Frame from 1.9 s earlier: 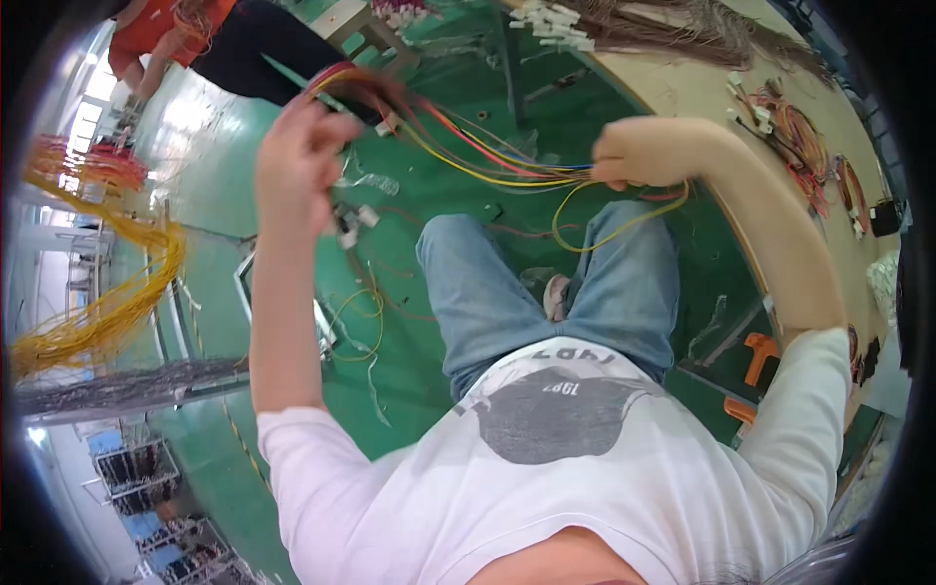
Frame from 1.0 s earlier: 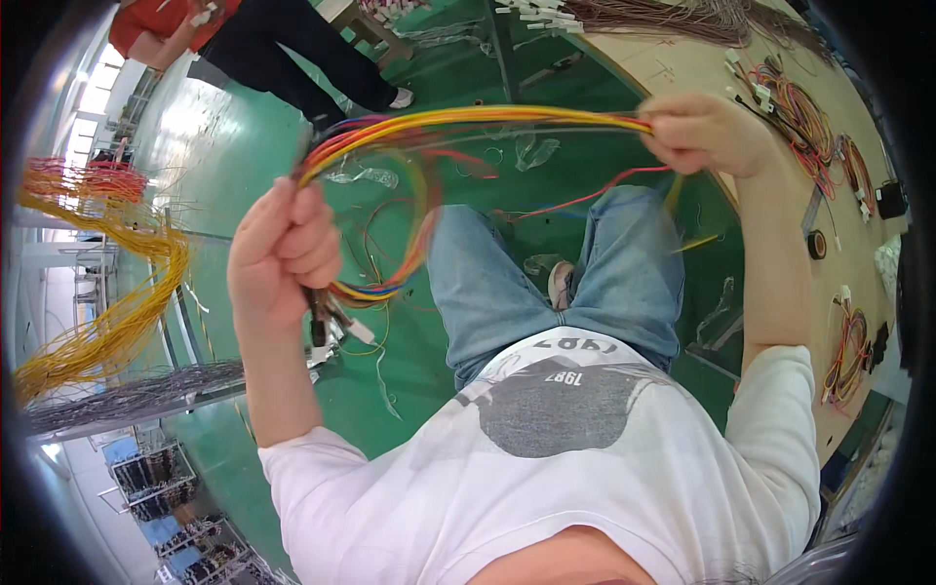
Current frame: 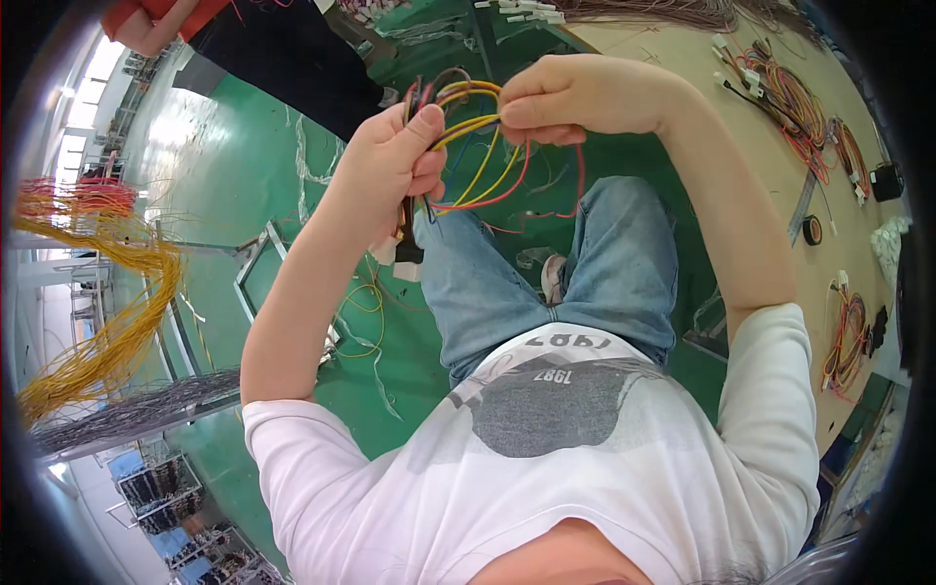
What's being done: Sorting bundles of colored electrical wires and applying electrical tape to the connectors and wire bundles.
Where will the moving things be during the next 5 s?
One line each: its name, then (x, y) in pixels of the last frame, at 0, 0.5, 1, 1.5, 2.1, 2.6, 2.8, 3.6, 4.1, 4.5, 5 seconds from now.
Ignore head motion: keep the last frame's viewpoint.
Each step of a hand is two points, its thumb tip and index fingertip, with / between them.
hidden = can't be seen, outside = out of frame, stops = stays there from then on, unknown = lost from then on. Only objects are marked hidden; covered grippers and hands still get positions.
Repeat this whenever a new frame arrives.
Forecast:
multicolored wire harness: (461, 146) (463, 194) (529, 235) (358, 127) (276, 172) (466, 145) (477, 138) (311, 198) (463, 156) (327, 184) (325, 167)
left hand: (439, 103)/(447, 135) (492, 140)/(482, 179) (462, 209)/(470, 225) (173, 167)/(208, 186) (206, 145)/(218, 156) (433, 64)/(450, 95) (422, 64)/(442, 99) (299, 147)/(303, 163) (485, 218)/(465, 228) (263, 175)/(265, 182) (287, 136)/(301, 141)
right hand: (496, 126)/(527, 152) (510, 137)/(463, 85) (517, 170)/(519, 160) (553, 174)/(545, 178) (578, 139)/(601, 152) (452, 71)/(498, 92) (479, 35)/(527, 61) (579, 180)/(578, 179) outside/(468, 3) (724, 59)/(721, 65) (493, 147)/(504, 145)

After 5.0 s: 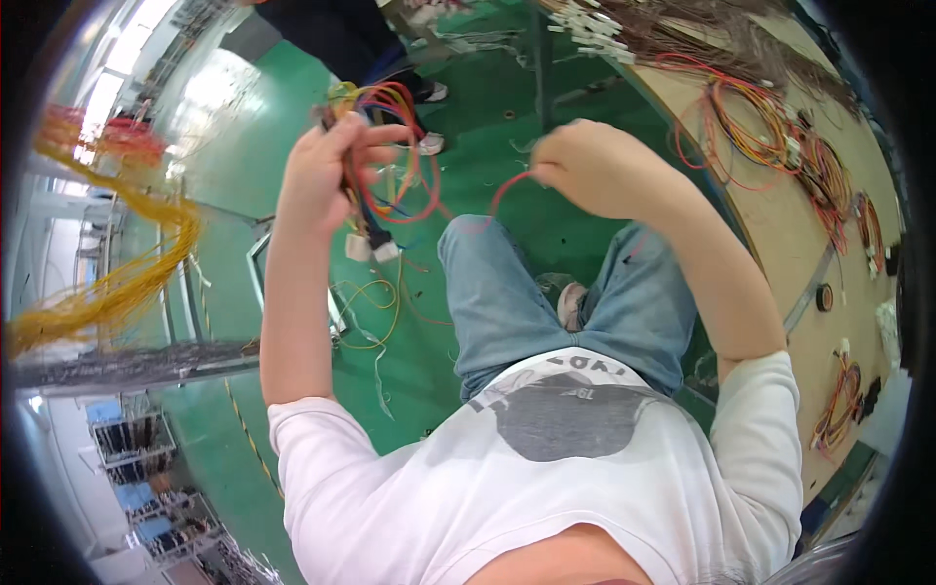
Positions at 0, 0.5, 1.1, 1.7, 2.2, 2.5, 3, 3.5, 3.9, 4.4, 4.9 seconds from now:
multicolored wire harness: (383, 158) (607, 250) (647, 257) (567, 205) (579, 170) (571, 164) (591, 171) (658, 235) (692, 276) (771, 351) (816, 362)
left hand: (350, 118)/(362, 126) (534, 258)/(529, 261) (588, 256)/(586, 235) (518, 169)/(520, 174) (557, 198)/(535, 169) (559, 210)/(551, 185) (575, 237)/(577, 206) (602, 240)/(579, 213) (621, 234)/(625, 220) (652, 323)/(656, 295) (695, 360)/(702, 321)
right hand: (551, 172)/(561, 173) (587, 230)/(599, 224) (614, 205)/(617, 218) (551, 225)/(547, 211) (573, 234)/(569, 229) (571, 212)/(579, 209) (600, 205)/(598, 183) (656, 167)/(656, 181) (643, 189)/(641, 202) (713, 263)/(701, 276) (786, 377)/(777, 375)

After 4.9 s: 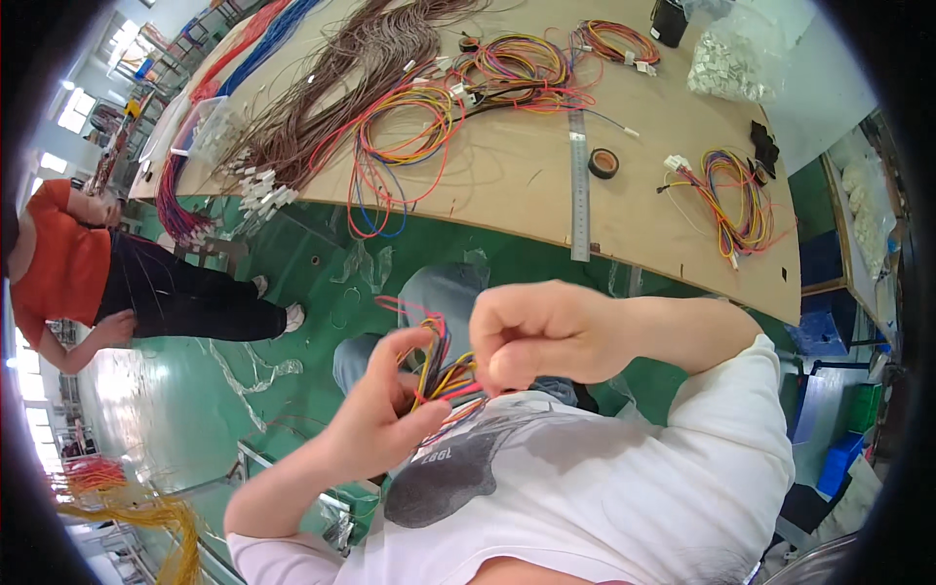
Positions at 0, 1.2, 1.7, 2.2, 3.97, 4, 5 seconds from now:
multicolored wire harness: (443, 373) (502, 53) (534, 50) stops
multicolored wire harness: (402, 129) (402, 129) (402, 129) (421, 122) (369, 121) (371, 120) (329, 101)
left hand: (441, 403)/(429, 367) (506, 114)/(498, 93) (555, 106)/(556, 88) (396, 103)/(392, 108) (309, 84)/(350, 86) (310, 83)/(351, 85) (264, 68)/(288, 75)
right hand: (500, 364)/(499, 364) (627, 248)/(629, 241) (635, 251)/(634, 244) (633, 247)/(633, 239) (439, 47)/(436, 59) (439, 49)/(437, 62) (485, 89)/(475, 73)

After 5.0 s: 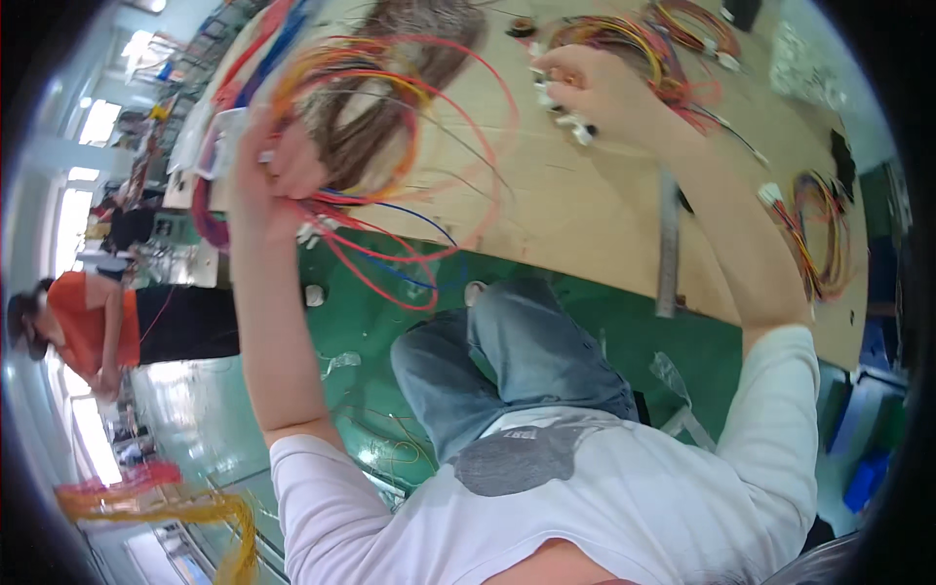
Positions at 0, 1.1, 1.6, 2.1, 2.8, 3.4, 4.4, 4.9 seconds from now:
multicolored wire harness: (358, 132) (517, 193) (532, 191) (538, 199) stops
black electrical tape roll: (684, 200) (684, 200) (700, 253) (668, 295) (686, 303) (687, 292) (661, 266) (671, 258)
left hand: (262, 110)/(296, 115) (608, 250)/(610, 236) (631, 245)/(632, 240) (655, 285)/(654, 271) (663, 282)/(661, 271) (641, 272)/(643, 264) (619, 251)/(621, 239) (627, 230)/(627, 221)
right hand: (555, 99)/(540, 75) (709, 229)/(707, 196) (699, 277)/(717, 231) (673, 335)/(691, 290) (683, 338)/(695, 286) (680, 289)/(680, 281) (640, 260)/(635, 262) (649, 247)/(642, 255)

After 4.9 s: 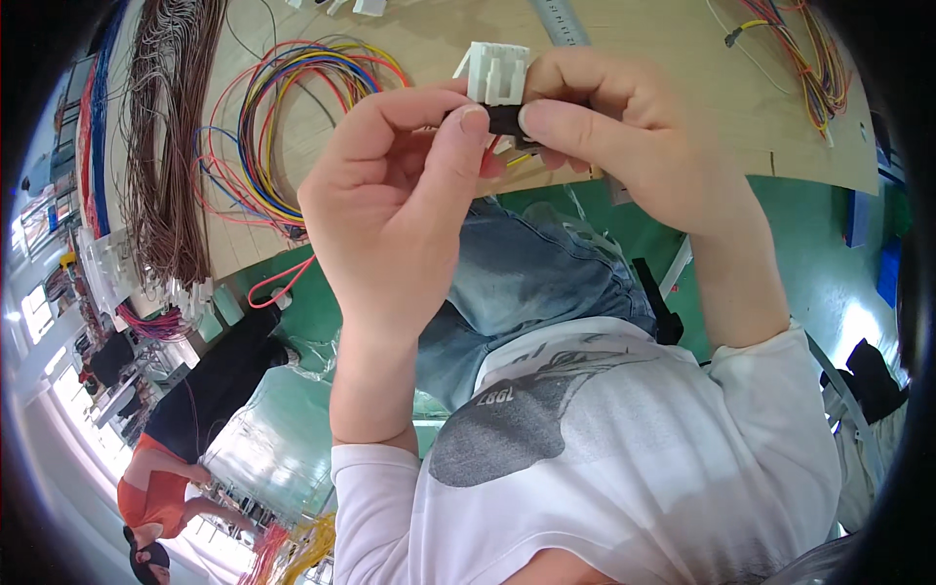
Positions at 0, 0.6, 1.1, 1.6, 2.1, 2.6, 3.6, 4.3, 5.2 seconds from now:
multicolored wire harness: (322, 139) (310, 125) (319, 118) (323, 116) (318, 118) (312, 134) (287, 178) (272, 200) (305, 197)
black electrical tape roll: (582, 117) (584, 102) (609, 96) (633, 85) (620, 87) (618, 87) hidden (381, 118) (512, 267)
left hand: (467, 113)/(465, 94) (470, 100)/(461, 89) (472, 89)/(467, 83) (495, 97)/(482, 94) (500, 87)/(483, 69) (458, 79)/(472, 70) (481, 58)/(571, 102) (373, 148)/(460, 79) (495, 263)/(464, 221)
right hand: (529, 116)/(527, 131) (531, 95)/(521, 110) (559, 92)/(551, 99) (576, 75)/(571, 86) (575, 84)/(559, 97) (575, 88)/(550, 75) (553, 121)/(529, 85) (581, 176)/(565, 125) (537, 158)/(537, 117)

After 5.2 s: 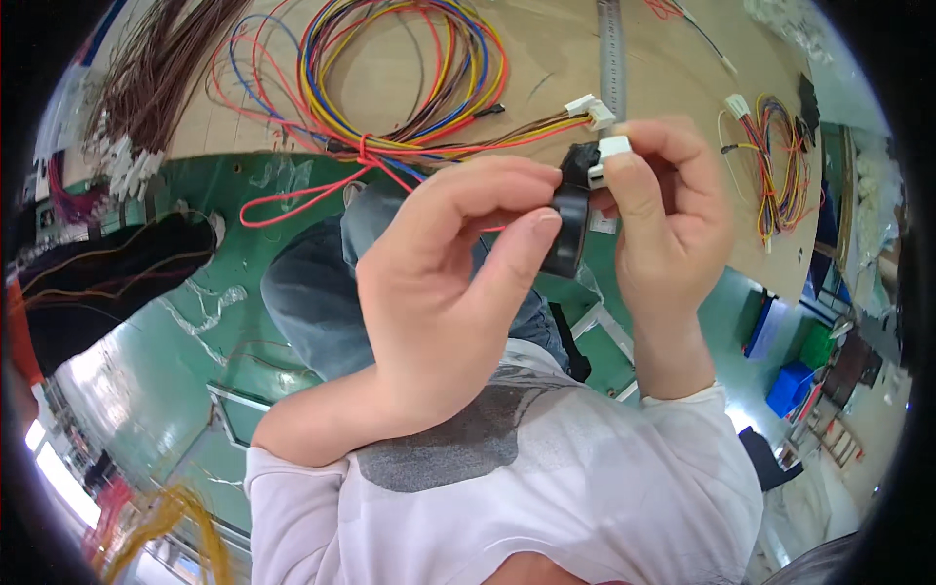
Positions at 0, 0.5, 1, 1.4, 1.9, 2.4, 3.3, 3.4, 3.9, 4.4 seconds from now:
multicolored wire harness: (398, 85) (388, 133) (383, 145) (381, 142) (376, 143) (370, 152) (373, 155) (370, 153) (376, 141) (360, 123)
black electrical tape roll: (565, 231) (567, 276) (512, 284) (497, 274) (517, 299) (525, 295) (542, 283) (539, 287) (553, 217) (530, 162)
left hand: (546, 224)/(535, 180) (585, 233)/(594, 219) (550, 243)/(549, 228) (527, 238)/(528, 236) (546, 256)/(557, 254) (541, 252)/(550, 241) (570, 263)/(573, 265) (561, 270)/(559, 265) (552, 309)/(522, 250) (521, 238)/(513, 137)
right hand: (609, 162)/(615, 137) (643, 231)/(654, 203) (593, 246)/(583, 226) (588, 252)/(577, 233) (587, 244)/(575, 228) (592, 227)/(576, 210) (600, 230)/(589, 209) (594, 236)/(580, 216) (588, 232)/(583, 213) (583, 230)/(573, 203)

